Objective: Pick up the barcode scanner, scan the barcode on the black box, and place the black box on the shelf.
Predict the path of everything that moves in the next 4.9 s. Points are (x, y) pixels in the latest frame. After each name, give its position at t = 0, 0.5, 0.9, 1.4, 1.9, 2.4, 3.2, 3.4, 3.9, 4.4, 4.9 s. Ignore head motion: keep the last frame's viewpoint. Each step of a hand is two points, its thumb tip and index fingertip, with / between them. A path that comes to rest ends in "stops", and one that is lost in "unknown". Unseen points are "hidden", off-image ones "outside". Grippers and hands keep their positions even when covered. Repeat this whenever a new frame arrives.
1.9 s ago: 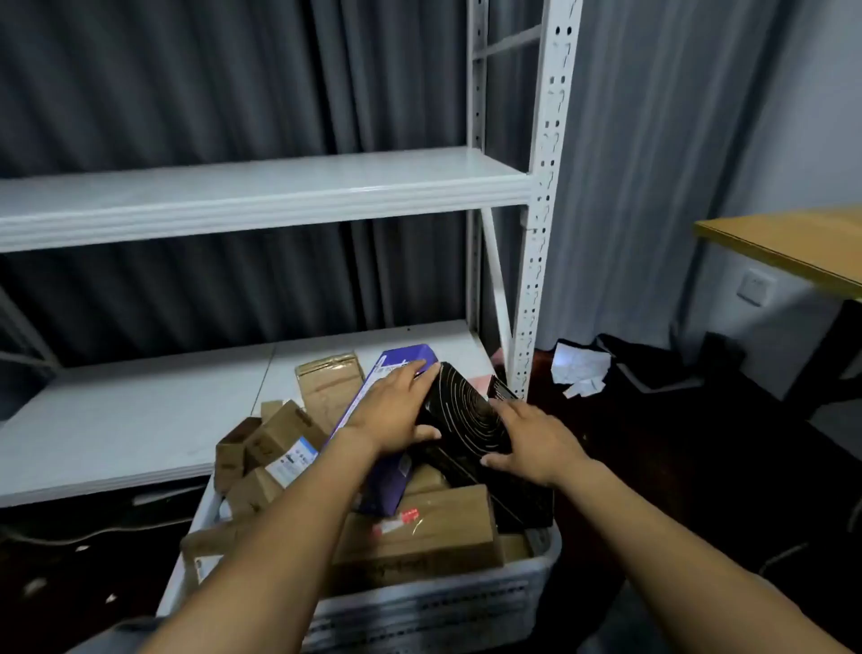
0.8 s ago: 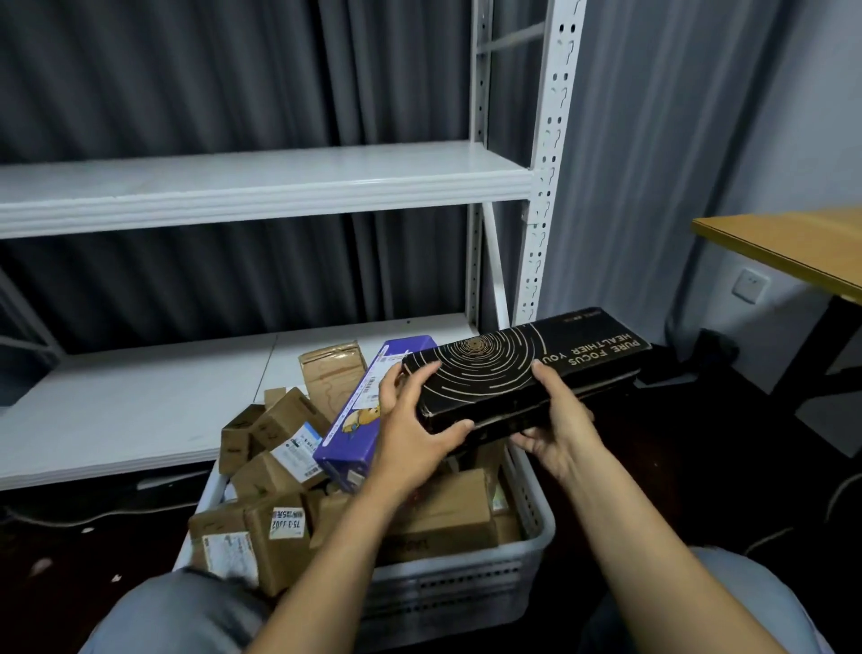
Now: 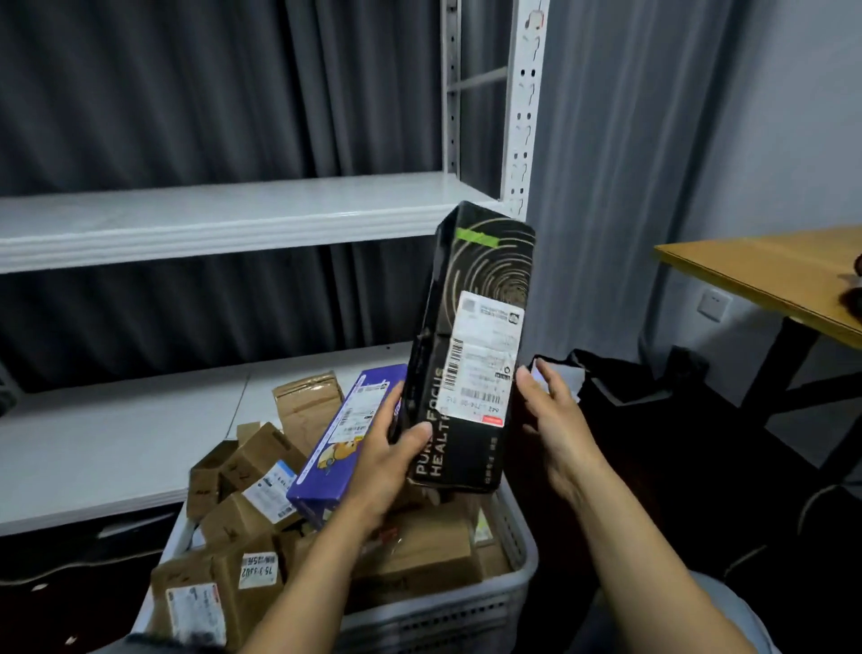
long black box with gold print: (471, 351) (574, 336) (698, 273) (695, 267) (612, 264) (407, 317) (334, 341) (334, 342) (349, 326) (392, 217) (428, 176)
handheld barcode scanner: hidden outside outside outside (741, 223) (513, 278) (457, 312) (458, 306) (465, 297) (525, 233) (525, 193)
left hand: (435, 427)/(412, 380) (569, 360)/(527, 306) (712, 283)/(649, 234) (711, 273)/(652, 232) (624, 274)/(568, 233) (396, 329)/(370, 298) (308, 341)/(302, 320) (308, 339)/(304, 318) (318, 319)/(313, 299) (365, 195)/(378, 209) (414, 144)/(419, 156)
right hand: (517, 365)/(527, 350) (585, 355)/(584, 325) (800, 255)/(819, 246) (839, 279)/outside (743, 269)/(733, 248) (520, 328)/(515, 308) (449, 343)/(469, 340) (452, 337)/(473, 337) (454, 329)/(461, 335) (509, 247)/(511, 246) (512, 208)/(512, 213)

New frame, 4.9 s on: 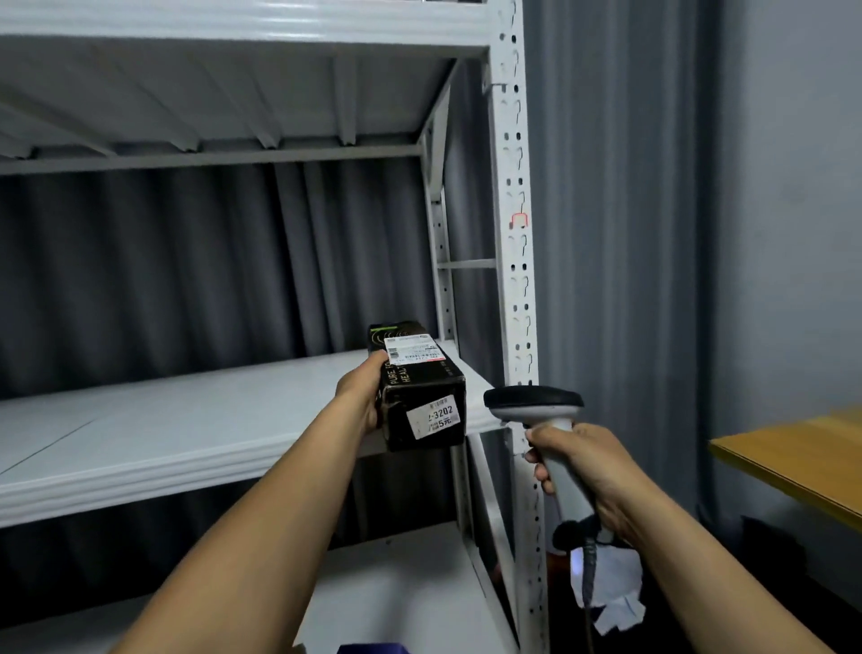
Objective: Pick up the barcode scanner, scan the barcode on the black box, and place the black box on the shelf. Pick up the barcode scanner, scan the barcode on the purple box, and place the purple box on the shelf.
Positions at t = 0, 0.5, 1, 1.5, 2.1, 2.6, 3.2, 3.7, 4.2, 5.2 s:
long black box with gold print: (416, 383) (421, 380) (420, 365) (412, 363) stops
handheld barcode scanner: (543, 426) (541, 430) (533, 431) (545, 569) outside outside outside outside outside (448, 472)
purple box: (373, 649) (373, 649) (373, 649) (373, 649) outside outside outside outside outside (326, 449)
left hand: (397, 352)/(404, 361) (430, 412)/(420, 359) (419, 387)/(418, 343) (407, 499)/(401, 445) outside outside outside outside outside (290, 437)/(304, 446)
right hand: (527, 437)/(527, 443) (527, 436)/(525, 448) (521, 436)/(525, 450) (521, 561)/(543, 575) outside outside outside outside outside (434, 455)/(442, 471)

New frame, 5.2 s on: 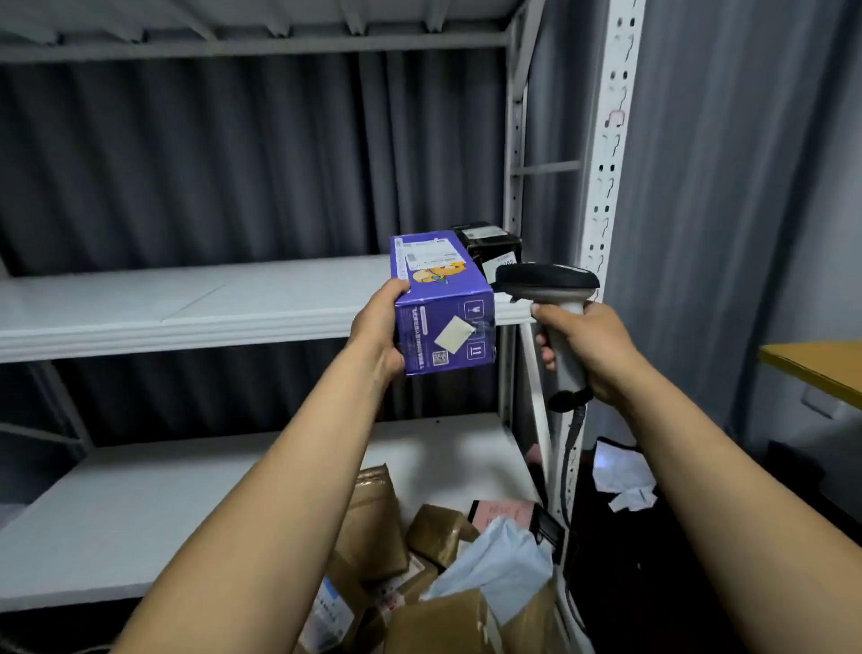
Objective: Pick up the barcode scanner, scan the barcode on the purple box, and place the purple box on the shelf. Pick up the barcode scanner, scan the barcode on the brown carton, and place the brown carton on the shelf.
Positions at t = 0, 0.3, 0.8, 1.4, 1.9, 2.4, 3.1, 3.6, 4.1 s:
handheld barcode scanner: (555, 302) (552, 277) (553, 266) (533, 257) (529, 320) (462, 478) (464, 504) (506, 496) (494, 501)
purple box: (442, 299) (443, 272) (440, 265) (436, 253) stops
small brown carton with blue-white label: (333, 610) (333, 610) (333, 610) (333, 610) (333, 610) (333, 610) (356, 559) (415, 548) (404, 559)
left hand: (416, 287)/(425, 295) (418, 244)/(428, 260) (439, 314)/(445, 255) (437, 272)/(444, 227) (435, 335)/(434, 295) (335, 550)/(325, 517) (333, 551)/(308, 517) (393, 568)/(352, 507) (371, 560)/(349, 525)
right hand: (529, 307)/(535, 319) (534, 283)/(537, 294) (535, 274)/(540, 282) (520, 267)/(527, 274) (512, 328)/(519, 337) (449, 494)/(458, 501) (443, 519)/(449, 527) (481, 496)/(485, 499) (474, 513)/(473, 516)

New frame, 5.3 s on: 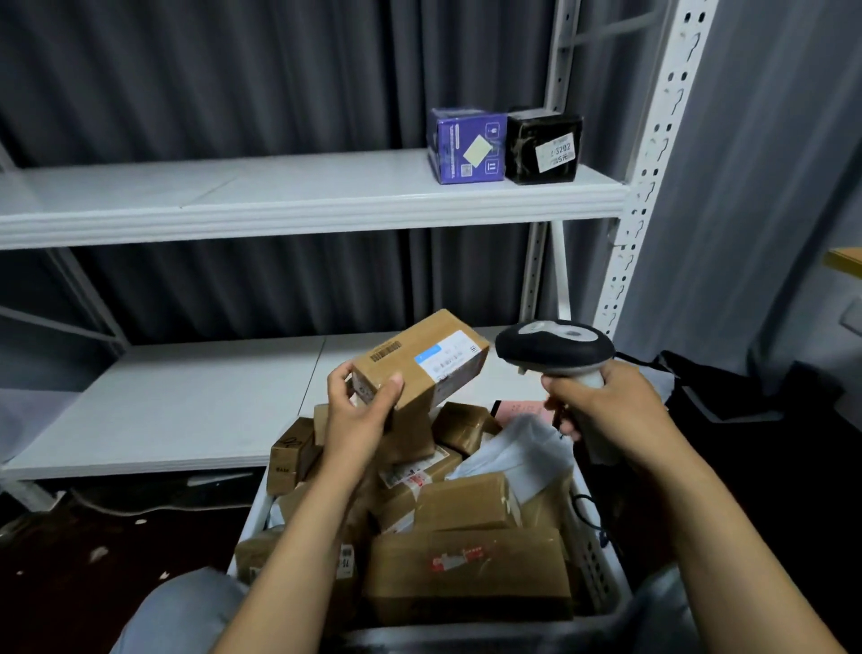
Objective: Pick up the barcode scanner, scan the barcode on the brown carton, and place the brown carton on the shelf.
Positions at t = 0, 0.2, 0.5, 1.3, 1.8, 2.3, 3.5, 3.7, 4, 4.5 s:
handheld barcode scanner: (560, 360) (584, 303) (635, 222) (670, 172) (675, 158) (669, 166) (656, 168) (639, 203) (592, 299) (509, 365)
small brown carton with blue-white label: (420, 363) (471, 326) (503, 222) (544, 160) (573, 161) (578, 155) (552, 161) (546, 157) stops
left hand: (405, 373)/(363, 358) (450, 312)/(416, 305) (485, 194)/(459, 196) (519, 108)/(480, 140) (561, 172)/(561, 130) (571, 160)/(559, 130) (565, 160)/(546, 124) (539, 199)/(520, 168) (484, 338)/(468, 312) (426, 371)/(385, 352)
right hand: (543, 378)/(547, 388) (558, 314)/(558, 316) (608, 229)/(608, 231) (646, 181)/(649, 194) (653, 172)/(655, 182) (649, 181)/(655, 188) (640, 183)/(644, 193) (624, 220)/(630, 229) (577, 317)/(588, 325) (502, 382)/(511, 385)

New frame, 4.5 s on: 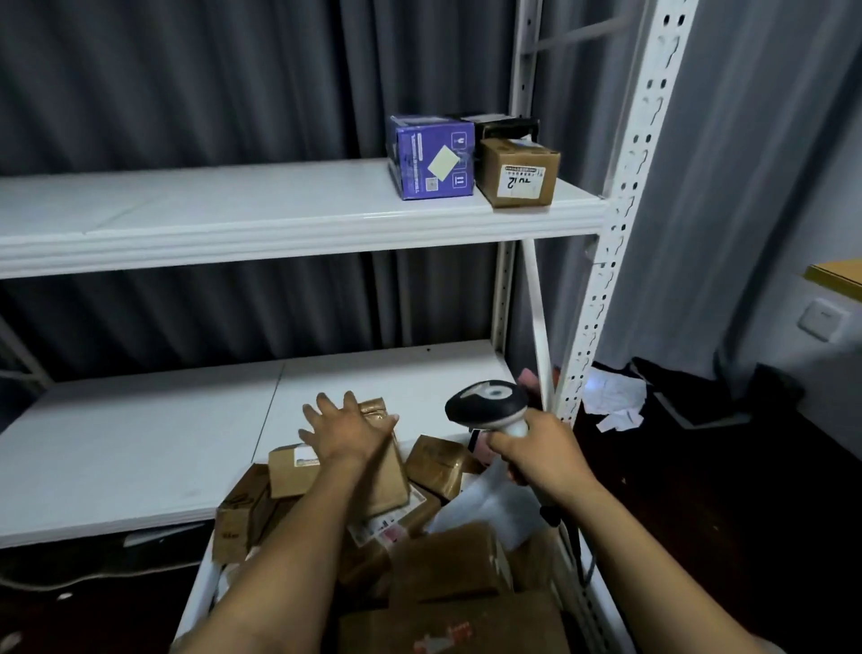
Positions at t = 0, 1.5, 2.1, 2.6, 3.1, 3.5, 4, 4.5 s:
handheld barcode scanner: (492, 411) (527, 452) (620, 526) (639, 523) (625, 408) (568, 235) (583, 150) (574, 152)
brown carton with yellow tape, marked 6-1: (372, 465) (411, 487) (380, 540) (393, 518) (419, 424) (409, 246) (385, 175) (436, 176)
left hand: (396, 412)/(347, 392) (329, 515)/(321, 483) (383, 614)/(254, 502) (388, 590)/(261, 492) (396, 457)/(297, 403) (359, 227)/(339, 232) (389, 128)/(295, 196) (445, 177)/(373, 192)
right hand: (485, 431)/(496, 434) (498, 472)/(505, 448) (603, 557)/(628, 581) (617, 564)/(634, 574) (588, 424)/(595, 448) (537, 243)/(537, 236) (552, 160)/(552, 164) (548, 160)/(547, 165)

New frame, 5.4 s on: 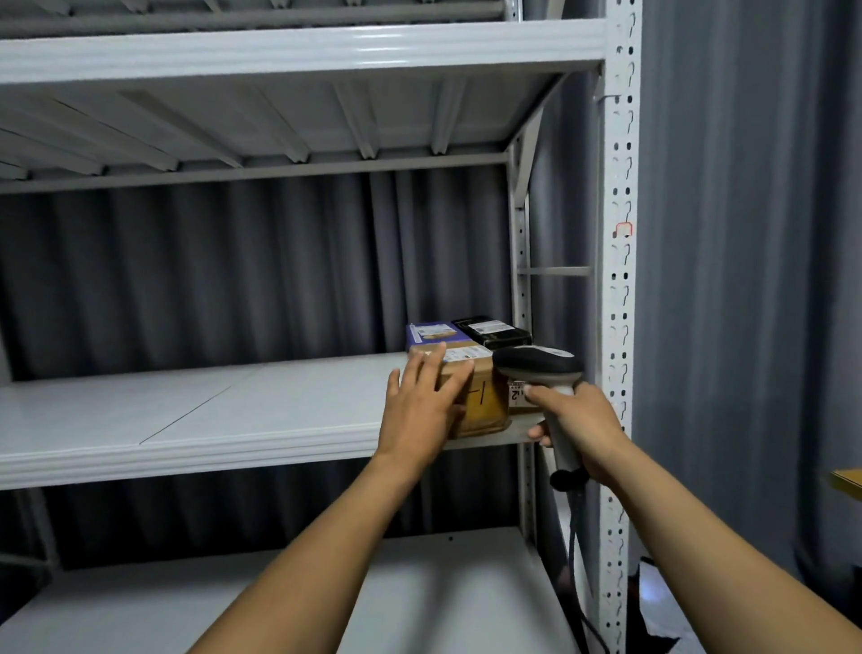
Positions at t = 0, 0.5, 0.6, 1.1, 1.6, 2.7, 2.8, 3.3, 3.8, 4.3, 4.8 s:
handheld barcode scanner: (544, 379) (556, 377) (555, 381) (541, 533) outside outside outside outside outside outside outside
brown carton with yellow tape, marked 6-1: (467, 388) (463, 376) (460, 374) (449, 389) stops
left hand: (457, 401)/(464, 353) (449, 374)/(457, 336) (448, 380)/(456, 338) (407, 579)/(410, 530) outside outside outside outside outside outside outside
right hand: (522, 387)/(526, 389) (543, 392)/(547, 396) (543, 395)/(544, 400) (526, 556)/(540, 571) outside outside outside outside outside outside outside

